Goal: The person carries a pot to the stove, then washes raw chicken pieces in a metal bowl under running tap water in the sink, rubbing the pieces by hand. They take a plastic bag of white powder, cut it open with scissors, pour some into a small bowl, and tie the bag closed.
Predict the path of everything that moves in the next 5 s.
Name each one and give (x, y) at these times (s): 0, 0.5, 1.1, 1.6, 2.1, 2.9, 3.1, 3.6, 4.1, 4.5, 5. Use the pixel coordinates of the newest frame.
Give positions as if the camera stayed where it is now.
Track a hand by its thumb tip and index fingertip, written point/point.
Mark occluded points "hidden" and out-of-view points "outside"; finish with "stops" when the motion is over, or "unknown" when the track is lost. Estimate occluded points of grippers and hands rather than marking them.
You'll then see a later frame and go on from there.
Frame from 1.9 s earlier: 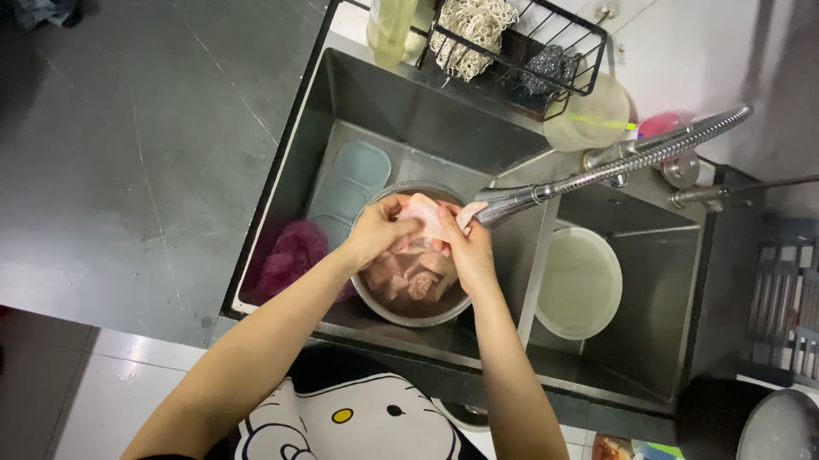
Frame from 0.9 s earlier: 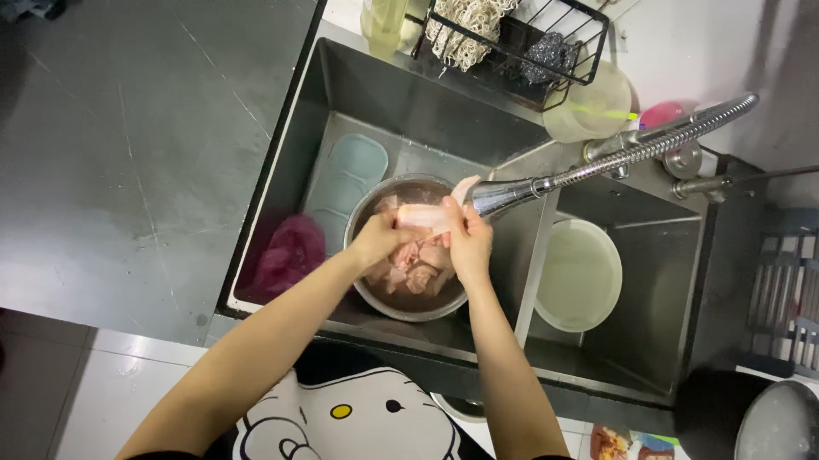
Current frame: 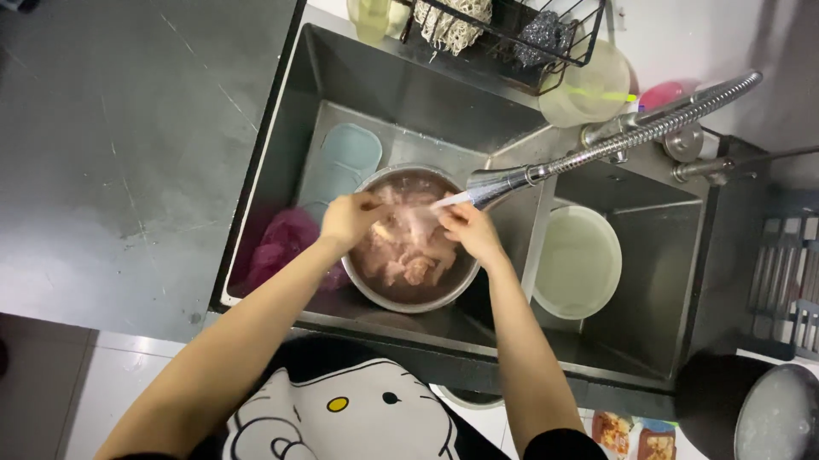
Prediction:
raw chicken wing: (420, 220) (388, 213) (388, 213) (388, 213) hidden hidden hidden hidden hidden hidden hidden
blue plastic basket: hidden hidden hidden (262, 291) (350, 178) (333, 200) (349, 227) (295, 295) (306, 287) (316, 273) (303, 287)
plastic bag of white powder: hidden hidden hidden hidden hidden hidden hidden hidden hidden (340, 168) (308, 211)
left hand: (391, 212)/(382, 207) (292, 265)/(291, 244) (220, 399)/(192, 361) outside/(204, 455) (265, 361)/(265, 350) (276, 295)/(282, 289) (274, 300)/(281, 294) (264, 304)/(271, 281) (272, 314)/(270, 293) (277, 315)/(273, 296) (263, 312)/(260, 296)
right hand: (451, 211)/(449, 200) (415, 260)/(413, 242) (370, 280)/(362, 271) (279, 357)/(271, 356) (346, 212)/(363, 203) (334, 246)/(343, 229) (355, 279)/(364, 264) (323, 354)/(306, 340) (332, 176)/(335, 169) (340, 165)/(341, 160) (319, 188)/(322, 191)

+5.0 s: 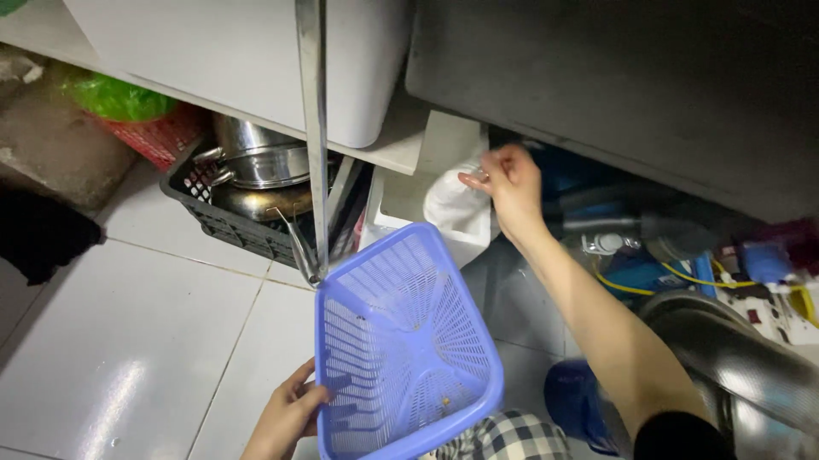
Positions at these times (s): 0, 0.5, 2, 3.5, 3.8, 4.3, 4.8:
blue plastic basket: (404, 345) (405, 367) (442, 183) (493, 207) (493, 207) (493, 207) hidden
plastic bag of white powder: (454, 198) (591, 279) (607, 347) (386, 339) outside outside outside
left hand: (326, 388)/(318, 363) (320, 346)/(314, 313) (368, 188)/(375, 195) (317, 395)/(322, 377) outside/(281, 448) outside outside
right hand: (486, 157)/(491, 162) (698, 258)/(709, 271) (689, 319)/(699, 333) (330, 385)/(349, 394) (349, 409)/(343, 395) outside unknown

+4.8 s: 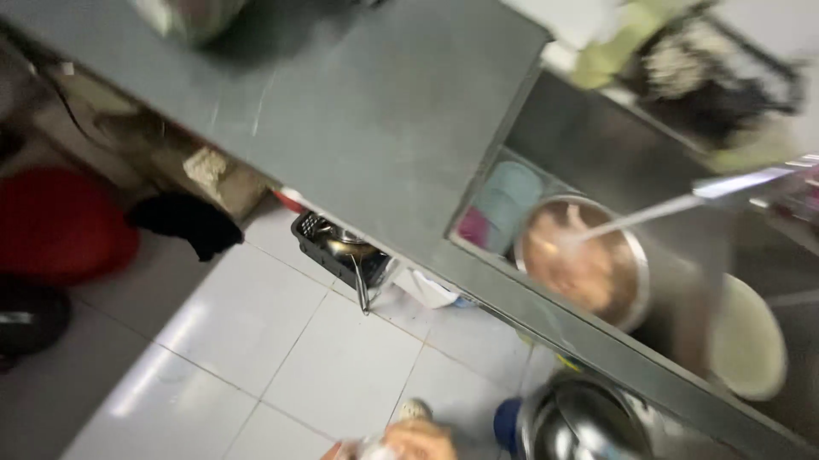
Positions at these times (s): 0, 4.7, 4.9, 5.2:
plastic bag of white powder: (374, 451) (433, 54) (405, 80) (389, 100)
left hand: outside/(354, 446) (394, 11)/(399, 29) (342, 65)/(351, 69) (361, 141)/(361, 146)

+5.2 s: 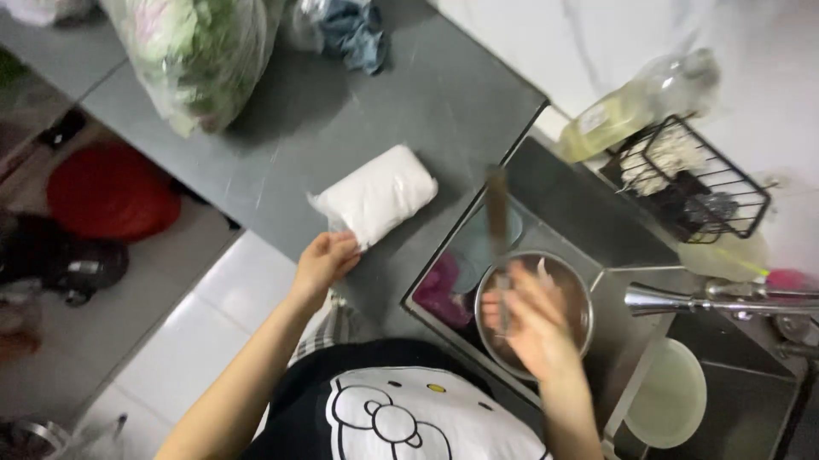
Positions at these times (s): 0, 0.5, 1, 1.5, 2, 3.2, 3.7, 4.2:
plastic bag of white powder: (376, 195) (418, 124) (410, 203) (405, 197) (406, 202) (386, 197) (386, 196) (384, 206)
kitchen knife: (498, 236) (516, 255) (517, 269) (468, 240) (439, 192) (414, 249) (406, 249) (473, 226)
left hand: (345, 238)/(347, 237) (441, 150)/(425, 184) (387, 163)/(366, 189) (419, 186)/(406, 216) (397, 193)/(404, 210) (385, 197)/(366, 209) (391, 191)/(364, 203) (383, 176)/(366, 185)
right hand: (517, 294)/(509, 274) (501, 296)/(503, 283) (507, 309)/(504, 304) (470, 274)/(466, 256) (414, 223)/(424, 217) (429, 271)/(420, 290) (419, 270)/(410, 288) (466, 256)/(460, 265)

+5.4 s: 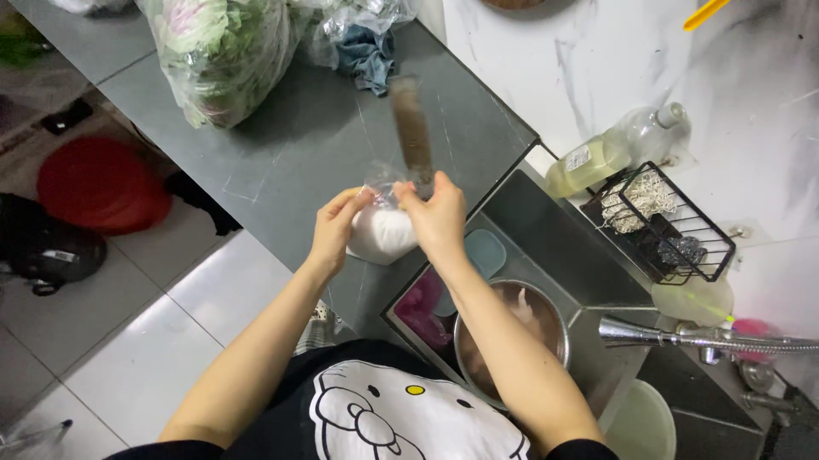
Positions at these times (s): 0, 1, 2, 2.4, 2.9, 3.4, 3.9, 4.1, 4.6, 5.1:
plastic bag of white powder: (383, 227) (390, 231) (403, 226) (401, 226) (404, 233) (398, 234) (401, 227) (392, 231) (382, 183) (374, 217)
kitchen knife: (415, 143) (380, 155) (420, 130) (369, 214) (386, 199) (378, 173) (397, 154) (395, 138) (450, 232) (403, 274)
left hand: (364, 198)/(374, 193) (375, 202)/(379, 197) (387, 198)/(394, 192) (384, 197)/(393, 190) (389, 204)/(397, 196) (387, 196)/(387, 190) (393, 205)/(392, 189) (410, 194)/(386, 188) (375, 198)/(385, 218) (354, 280)/(361, 293)
right hand: (398, 186)/(420, 197) (382, 184)/(392, 183) (413, 167)/(420, 166) (400, 227)/(429, 160) (401, 212)/(402, 193) (389, 195)/(398, 177) (416, 161)/(417, 185) (416, 159)/(408, 166) (457, 246)/(443, 244) (423, 287)/(440, 293)

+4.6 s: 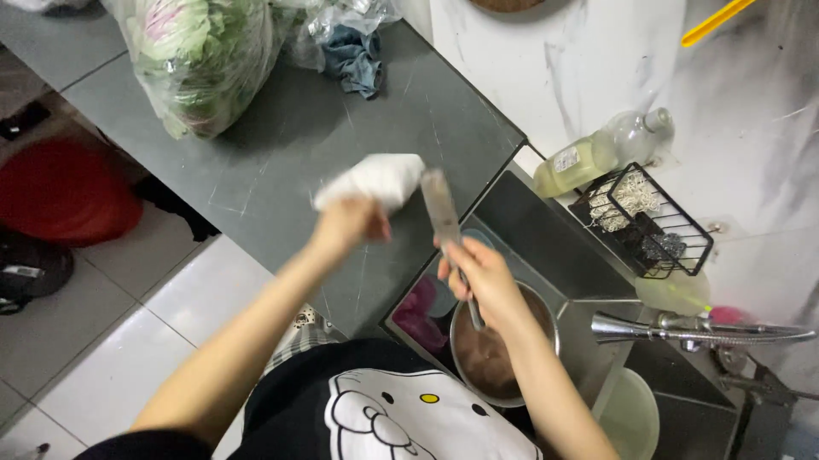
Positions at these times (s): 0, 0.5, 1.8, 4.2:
plastic bag of white powder: (376, 183) (367, 218) (361, 225) (343, 178)
kitchen knife: (447, 230) (400, 273) (372, 281) (446, 186)
left hand: (369, 198)/(379, 218) (347, 281)/(355, 294) (336, 276)/(334, 281) (350, 189)/(341, 197)
right hand: (454, 244)/(439, 242) (421, 286)/(437, 292) (390, 293)/(404, 298) outside

